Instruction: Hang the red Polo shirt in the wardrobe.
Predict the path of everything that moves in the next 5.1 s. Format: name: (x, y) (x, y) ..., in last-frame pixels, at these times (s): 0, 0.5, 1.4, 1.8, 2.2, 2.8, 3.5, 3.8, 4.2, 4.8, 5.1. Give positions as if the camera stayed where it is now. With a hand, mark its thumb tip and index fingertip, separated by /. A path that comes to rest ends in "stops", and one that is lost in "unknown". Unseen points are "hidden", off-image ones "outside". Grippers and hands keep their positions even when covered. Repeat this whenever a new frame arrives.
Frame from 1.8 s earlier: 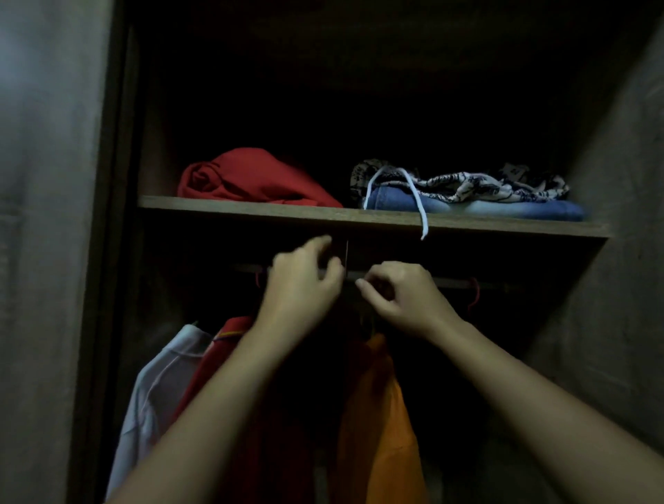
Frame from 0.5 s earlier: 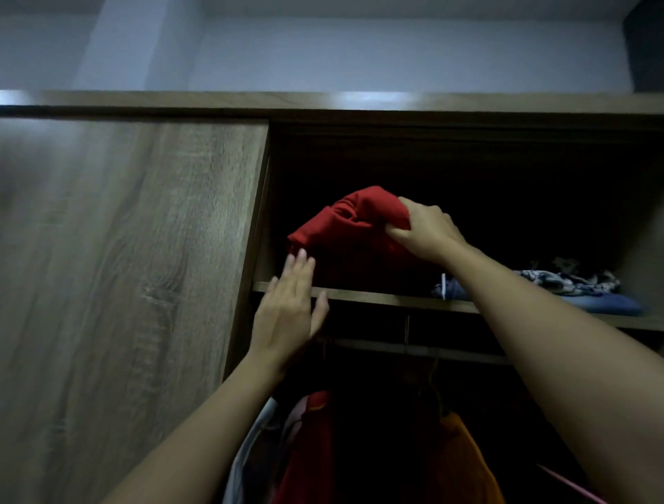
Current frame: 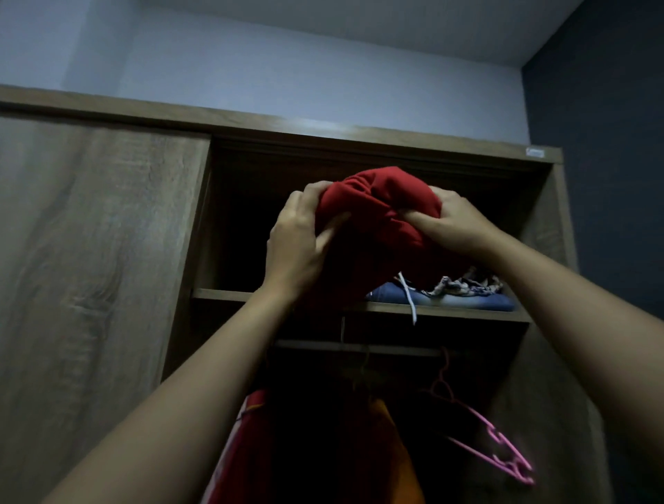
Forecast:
red polo shirt: (371, 229) (439, 347) outside outside outside outside outside outside outside outside outside
left hand: (348, 209)/(333, 182) (400, 239)/(389, 229) (434, 322)/(409, 330) (405, 302)/(374, 303) (323, 320)/(297, 311) (357, 462)/(349, 464) (356, 433)/(332, 397) (339, 386)/(326, 382) (261, 424)/(239, 407) (306, 383)/(329, 403) (215, 405)/(235, 410)
right hand: (399, 211)/(395, 196) (469, 245)/(459, 237) (489, 356)/(478, 333) (484, 492)/(472, 459) outside (387, 429)/(390, 430) (361, 413)/(360, 435) outside (394, 472)/(398, 492) outside outside

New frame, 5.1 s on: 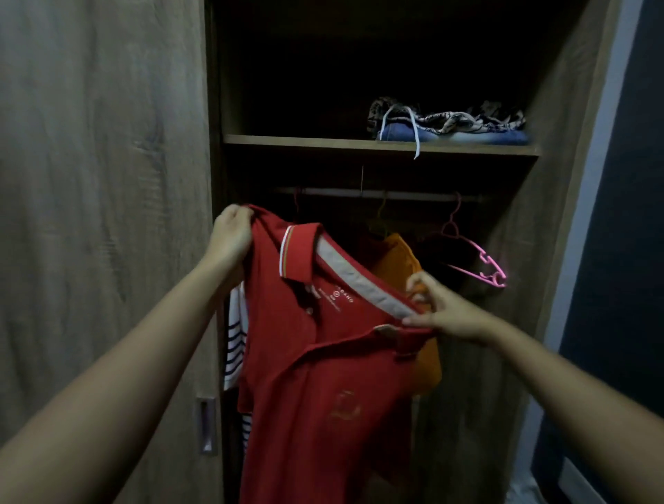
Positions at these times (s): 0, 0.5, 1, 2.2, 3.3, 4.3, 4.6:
red polo shirt: (322, 369) (346, 399) (393, 420) (490, 370) (463, 398) (441, 412) (407, 411)
pink plastic hanger: (464, 246) (464, 246) (464, 246) (478, 239) (380, 242) (291, 285) (322, 308)
left hand: (249, 208)/(263, 213) (324, 307)/(319, 270) (317, 318)/(351, 314) (493, 246)/(484, 256) (346, 249)/(333, 258) (263, 292)/(261, 298) (307, 311)/(306, 315)
right hand: (407, 327)/(405, 303) (386, 265)/(362, 263) (471, 314)/(442, 313) (511, 310)/(478, 288) (487, 303)/(476, 278) (457, 289)/(446, 278) (399, 296)/(384, 277)

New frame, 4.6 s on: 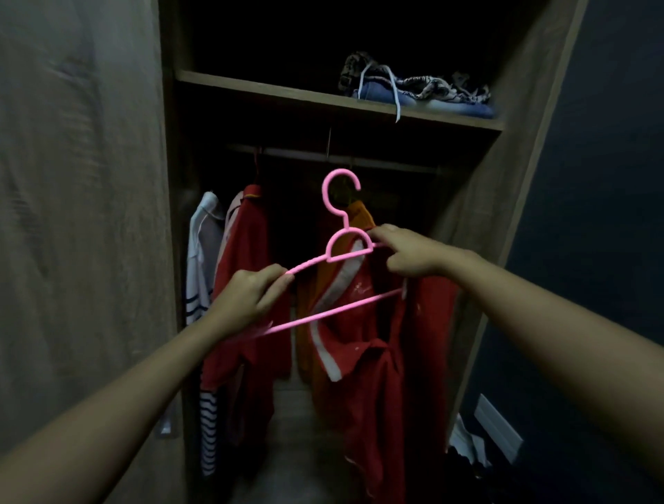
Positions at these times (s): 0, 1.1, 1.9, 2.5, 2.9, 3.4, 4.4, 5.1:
red polo shirt: (389, 369) (385, 403) (376, 401) (350, 380) (342, 376) (355, 366) (404, 279) (387, 262)
pink plastic hanger: (348, 268) (397, 286) (370, 265) (351, 235) (340, 241) (372, 232) (398, 195) (375, 190)
left hand: (292, 277)/(287, 282) (269, 350)/(290, 321) (348, 304)/(343, 281) (272, 243)/(276, 245) (263, 246)/(274, 238) (287, 265)/(296, 252) (373, 212)/(340, 202) (360, 218)/(352, 200)
right hand: (381, 261)/(363, 242) (419, 266)/(421, 277) (389, 248)/(395, 261) (445, 249)/(430, 261) (449, 257)/(428, 262) (429, 240)/(422, 238) (389, 214)/(385, 202) (369, 198)/(369, 199)

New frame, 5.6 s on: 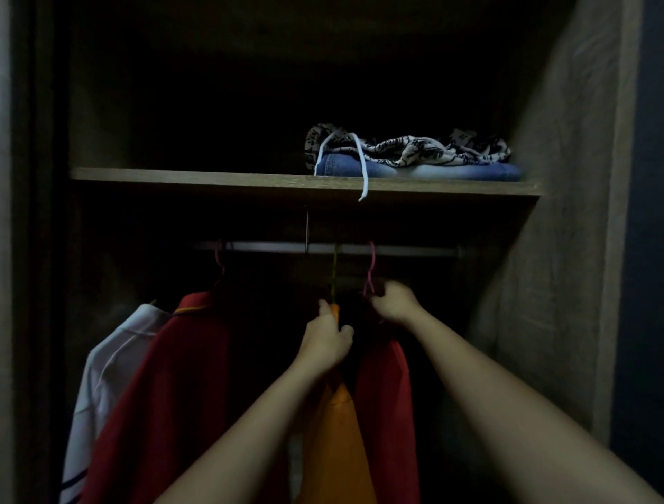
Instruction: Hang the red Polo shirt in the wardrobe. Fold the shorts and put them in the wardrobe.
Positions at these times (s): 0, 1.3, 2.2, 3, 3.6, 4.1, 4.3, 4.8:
red polo shirt: (387, 410) (401, 384) stops
black-and-white elephant-print shorts: (407, 150) (368, 105) (392, 54) outside outside outside outside outside
left hand: (346, 321)/(319, 292) (338, 142)/(291, 66) outside (120, 304)/(115, 285) outside outside outside outside
right hand: (373, 294)/(370, 294) (381, 60)/(384, 73) outside (368, 260)/(371, 230) outside outside outside outside

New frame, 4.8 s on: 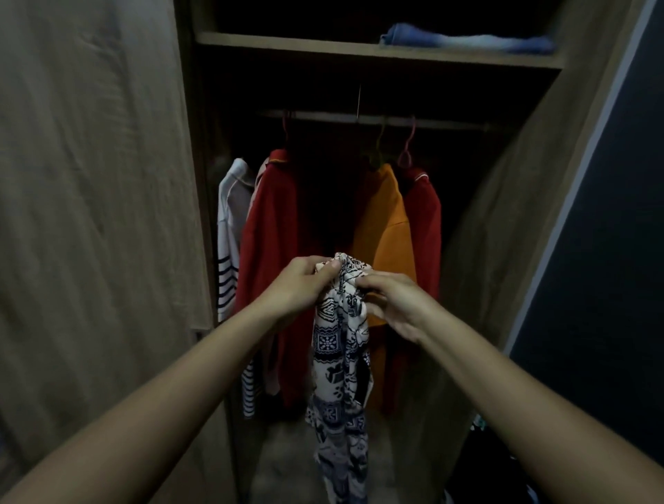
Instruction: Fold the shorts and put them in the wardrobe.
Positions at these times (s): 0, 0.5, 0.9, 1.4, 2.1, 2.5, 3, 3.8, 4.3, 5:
black-and-white elephant-print shorts: (340, 369) (321, 372) (308, 366) (312, 377) (342, 348) (330, 338) (279, 336) (306, 362) (348, 322) (328, 361)
left hand: (344, 258)/(350, 269) (332, 276)/(340, 271) (297, 276)/(323, 260) (288, 266)/(294, 259) (366, 231)/(338, 230) (293, 223)/(274, 222) (308, 244)/(291, 233) (288, 281)/(287, 277) (302, 219)/(305, 186) (299, 250)/(302, 264)
right hand: (353, 282)/(345, 279) (363, 251)/(338, 267) (344, 305)/(336, 270) (342, 282)/(355, 269) (365, 296)/(382, 250) (388, 324)/(382, 313) (303, 277)/(319, 249) (337, 301)/(334, 304) (388, 228)/(386, 199) (379, 285)/(368, 290)

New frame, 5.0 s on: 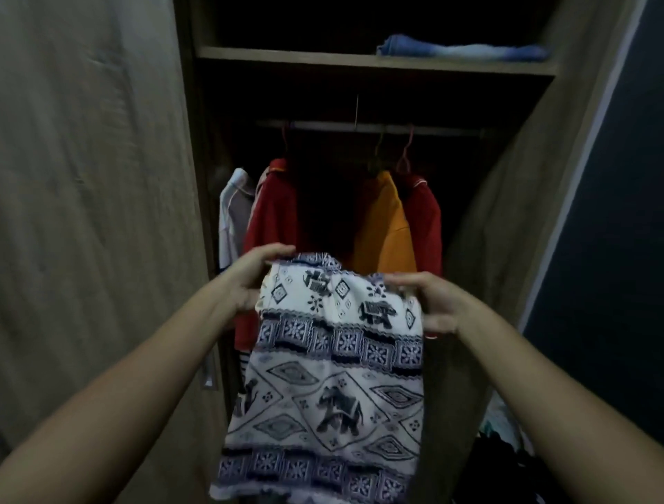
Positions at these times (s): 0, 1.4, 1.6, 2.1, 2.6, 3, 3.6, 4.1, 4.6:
black-and-white elephant-print shorts: (332, 369) (339, 291) (351, 304) (357, 308) (355, 288) (342, 330) (346, 274) (349, 238) (345, 277)
left hand: (301, 258)/(304, 271) (272, 206)/(278, 204) (292, 245)/(287, 226) (291, 270)/(291, 234) (309, 242)/(305, 228) (308, 261)/(321, 278) (308, 276)/(318, 224) (299, 238)/(297, 214) (296, 244)/(315, 260)
right hand: (382, 291)/(370, 297) (374, 262)/(403, 200) (376, 283)/(399, 215) (399, 292)/(422, 222) (401, 266)/(434, 225) (389, 285)/(381, 299) (368, 295)/(409, 198) (400, 233)/(409, 181) (398, 256)/(396, 278)

